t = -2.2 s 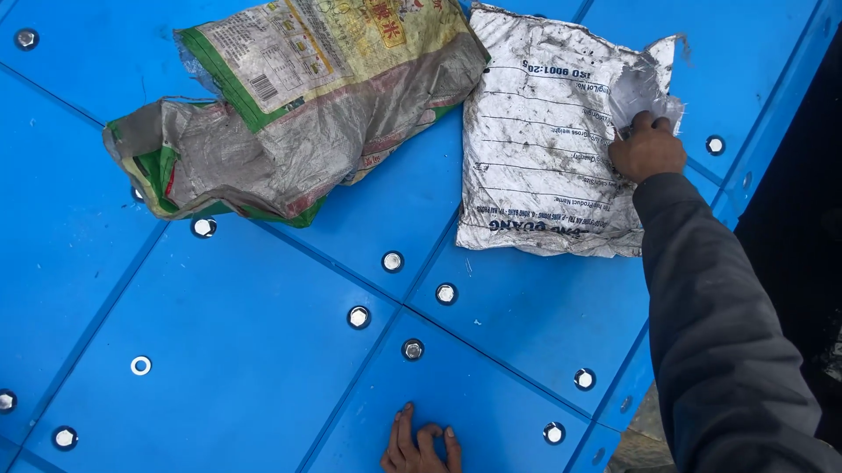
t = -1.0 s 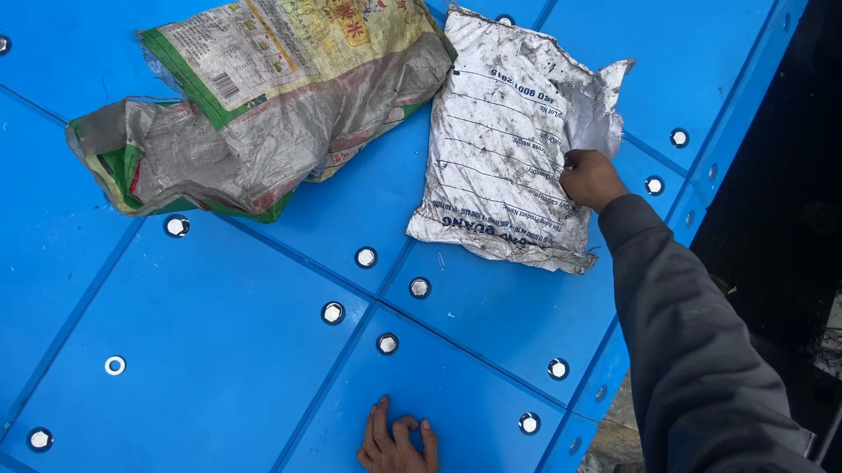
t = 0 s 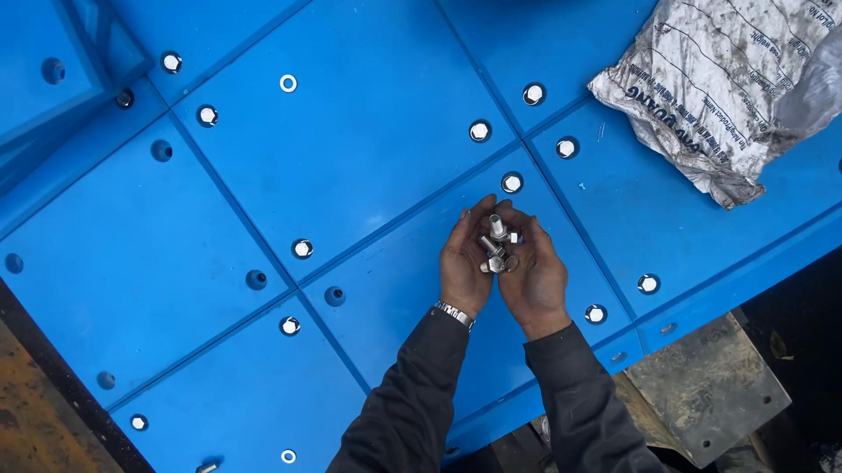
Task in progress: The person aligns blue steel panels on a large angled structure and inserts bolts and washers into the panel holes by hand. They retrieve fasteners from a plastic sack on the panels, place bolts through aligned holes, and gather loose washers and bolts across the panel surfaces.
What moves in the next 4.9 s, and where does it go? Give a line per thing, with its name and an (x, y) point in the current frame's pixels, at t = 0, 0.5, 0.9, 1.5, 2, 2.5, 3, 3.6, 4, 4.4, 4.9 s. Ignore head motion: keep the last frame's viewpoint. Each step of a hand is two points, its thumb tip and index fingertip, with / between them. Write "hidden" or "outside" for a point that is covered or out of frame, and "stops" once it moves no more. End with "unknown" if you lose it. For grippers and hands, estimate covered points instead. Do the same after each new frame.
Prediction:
white printed plastic sack: (730, 85) (730, 85) outside outside stops
handful of steel bolts: (497, 244) (452, 273) (421, 319) (460, 294) (417, 283) (410, 292) (406, 288) (425, 284) (396, 388) (397, 405) (397, 426)
small stack of steel washers: hidden hidden hidden hidden hidden hidden hidden (497, 64) (372, 263) (291, 310) (219, 351)
left hand: (460, 212)/(491, 198) (438, 244)/(451, 261) (415, 286)/(428, 302) (455, 259)/(472, 273) (401, 249)/(420, 263) (410, 260)/(427, 276) (404, 257)/(422, 273) (418, 252)/(436, 268) (374, 354)/(401, 366) (457, 378)/(453, 357) (384, 395)/(405, 409)
right hand: (539, 220)/(502, 213) (640, 146)/(634, 138) (741, 52)/(752, 44) (804, 43)/(816, 40) outside outside outside (465, 59)/(481, 51) (338, 268)/(331, 271) (230, 410)/(202, 398) (243, 289)/(240, 246)

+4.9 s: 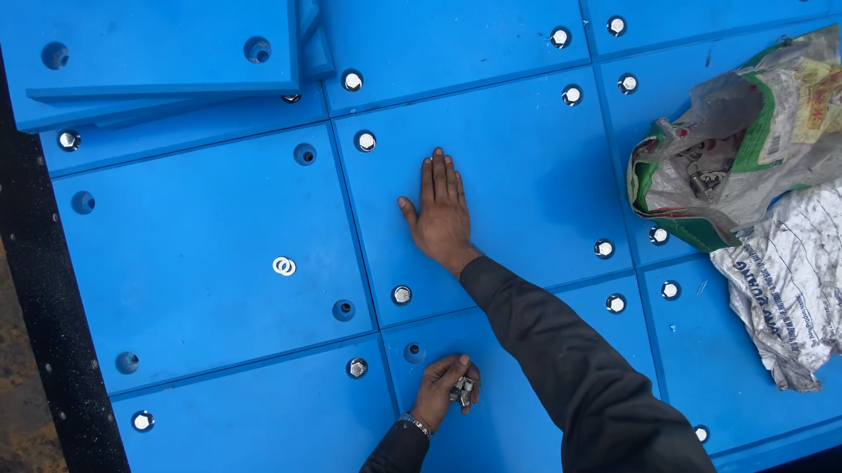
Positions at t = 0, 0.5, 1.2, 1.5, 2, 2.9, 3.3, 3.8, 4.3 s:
white printed plastic sack: (785, 282) (785, 282) (785, 282) (785, 282) (785, 282) (781, 248) (678, 285) (572, 259) (572, 259)
green and yellow woven sack: (739, 142) (739, 142) (800, 146) (769, 148) (600, 156) (511, 163) stops
handful of steel bolts: (463, 390) (465, 384) (476, 375) (480, 376) (483, 370) (507, 363) (471, 408) outside outside
left hand: (463, 356)/(474, 378) (469, 353)/(479, 374) (481, 343)/(489, 365) (486, 342)/(494, 365) (483, 335)/(494, 357) (509, 328)/(520, 347) (463, 378)/(480, 397) outside outside
right hand: (399, 197)/(421, 160) (390, 227)/(398, 188) (721, 172)/(739, 175) (649, 203)/(669, 191) (455, 189)/(457, 182) (738, 284)/(753, 290) (605, 305)/(623, 307) (401, 338)/(422, 339) (267, 297)/(295, 302)

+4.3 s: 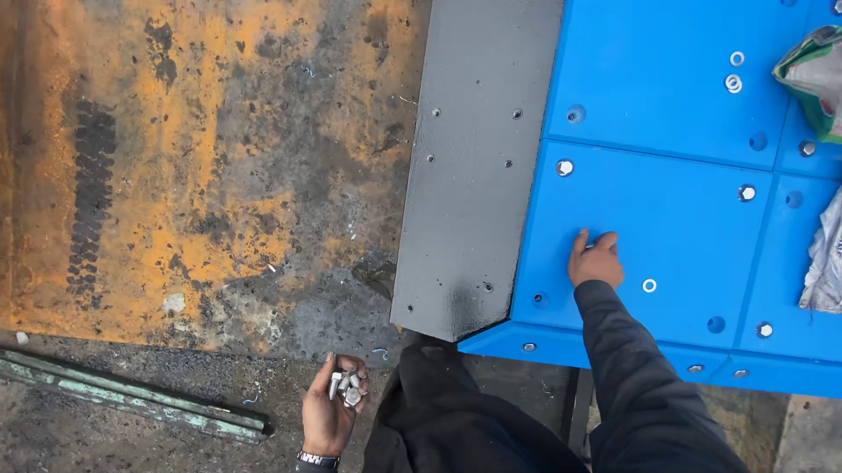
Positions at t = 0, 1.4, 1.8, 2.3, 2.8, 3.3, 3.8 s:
handful of steel bolts: (346, 388) (627, 203) (712, 205) (723, 221) (712, 214) (726, 182) (727, 171)
steel washer: hidden hidden (734, 273) (746, 241) (746, 241) (746, 241) hidden
steel hex bolt: hidden hidden hidden hidden (799, 205) (798, 236) (798, 232)
left hand: (328, 357)/(350, 370) (642, 194)/(639, 206) (729, 198)/(721, 211) (737, 209)/(728, 228) (743, 206)/(711, 227) (749, 185)/(728, 194) (749, 172)/(726, 184)
right hand: (583, 233)/(603, 245) (743, 320)/(745, 324) (731, 264)/(731, 268) (761, 217)/(765, 222) (745, 205)/(743, 218) (745, 248)/(747, 257) (742, 240)/(747, 245)

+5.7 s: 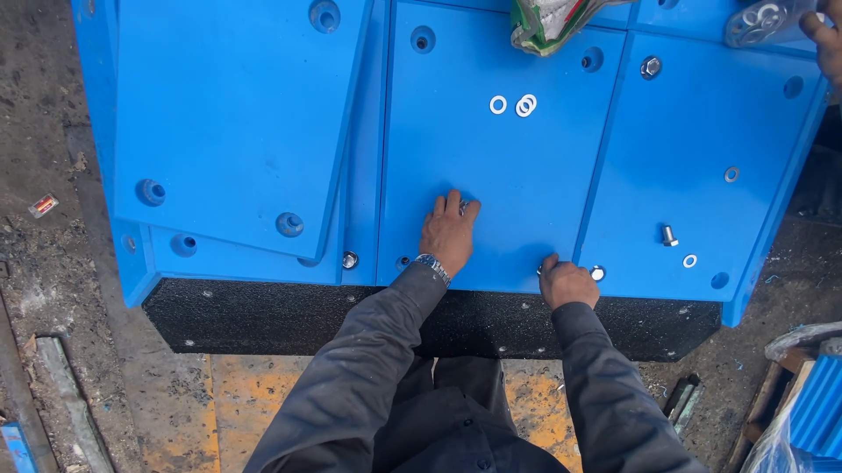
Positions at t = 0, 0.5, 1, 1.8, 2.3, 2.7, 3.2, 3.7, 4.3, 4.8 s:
steel washer: (499, 104) (490, 117) (425, 151) (406, 266) (409, 262) hidden hidden hidden hidden hidden
steel hex bolt: hidden (471, 217) (388, 291) (378, 309) (384, 307) (399, 264) (407, 255) (400, 262) (407, 262) (408, 265)
left hand: (463, 228)/(474, 203) (465, 225)/(472, 206) (396, 296)/(387, 281) (380, 312)/(375, 305) (387, 309)/(382, 303) (404, 272)/(397, 258) (410, 262)/(402, 253) (407, 264)/(393, 259) (410, 275)/(411, 260) (413, 274)/(410, 260)
right hand: (551, 255)/(554, 278) (489, 165)/(486, 120) (432, 190)/(422, 159) (410, 308)/(405, 275) (437, 293)/(423, 260) (434, 289)/(420, 256) (474, 325)/(476, 304) (475, 316)/(478, 303) (477, 313)/(479, 302) (478, 309)/(479, 303)

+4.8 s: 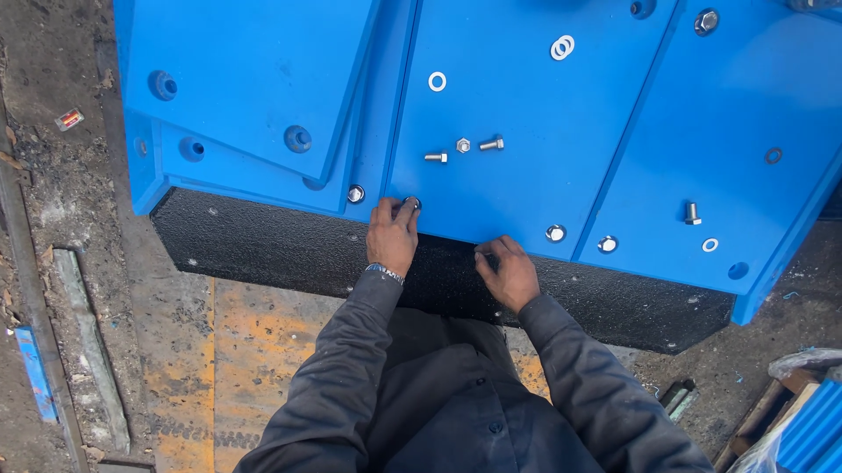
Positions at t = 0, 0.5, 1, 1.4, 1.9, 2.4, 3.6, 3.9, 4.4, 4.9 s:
steel washer: (437, 81) (437, 81) (437, 81) (437, 81) (437, 81) (437, 81) (437, 81) (437, 81) (437, 81) (433, 36)
steel hex bolt: (435, 158) (435, 158) (435, 158) (435, 158) (435, 158) (435, 158) (435, 158) (435, 158) (435, 158) (425, 135)
left hand: (417, 214)/(416, 199) (419, 213)/(418, 195) (423, 208)/(419, 193) (427, 205)/(420, 194) (416, 216)/(420, 205) (399, 223)/(386, 226) (393, 250)/(396, 254) (394, 252)/(398, 254) (411, 188)/(407, 182) (440, 141)/(428, 126)
right hand: (479, 257)/(481, 252) (478, 256)/(479, 254) (476, 257)/(479, 255) (476, 256)/(479, 255) (470, 253)/(477, 251) (429, 231)/(432, 218) (416, 211)/(415, 199) (406, 210)/(420, 199) (439, 160)/(448, 149) (416, 84)/(424, 36)

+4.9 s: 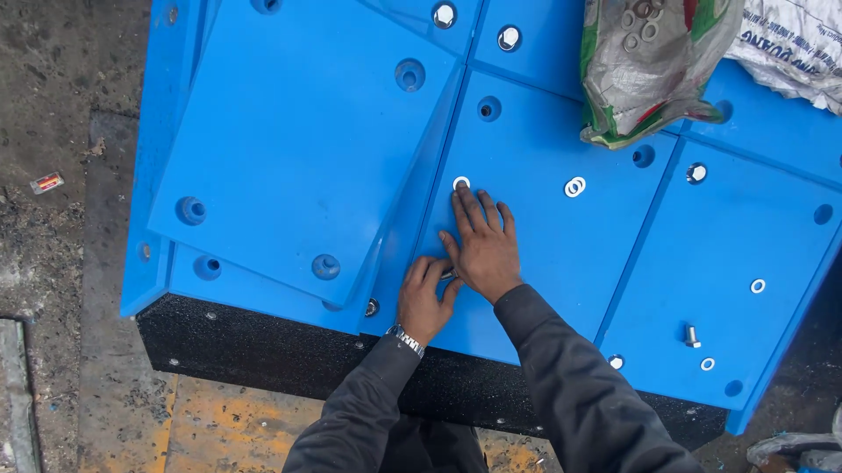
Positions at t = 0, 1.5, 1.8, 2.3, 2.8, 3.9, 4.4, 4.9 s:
steel hex bolt: (447, 273) (495, 103) (497, 103) (504, 104) (505, 103) (512, 106) (533, 93) (533, 93)
left hand: (463, 282)/(452, 268) (497, 115)/(495, 95) (503, 107)/(493, 98) (491, 116)/(503, 99) (494, 112)/(496, 103) (490, 114)/(502, 105) (529, 239)/(523, 214) (556, 229)/(565, 196)
right hand: (445, 234)/(457, 194) (586, 267)/(607, 250) (586, 267)/(605, 250) stops

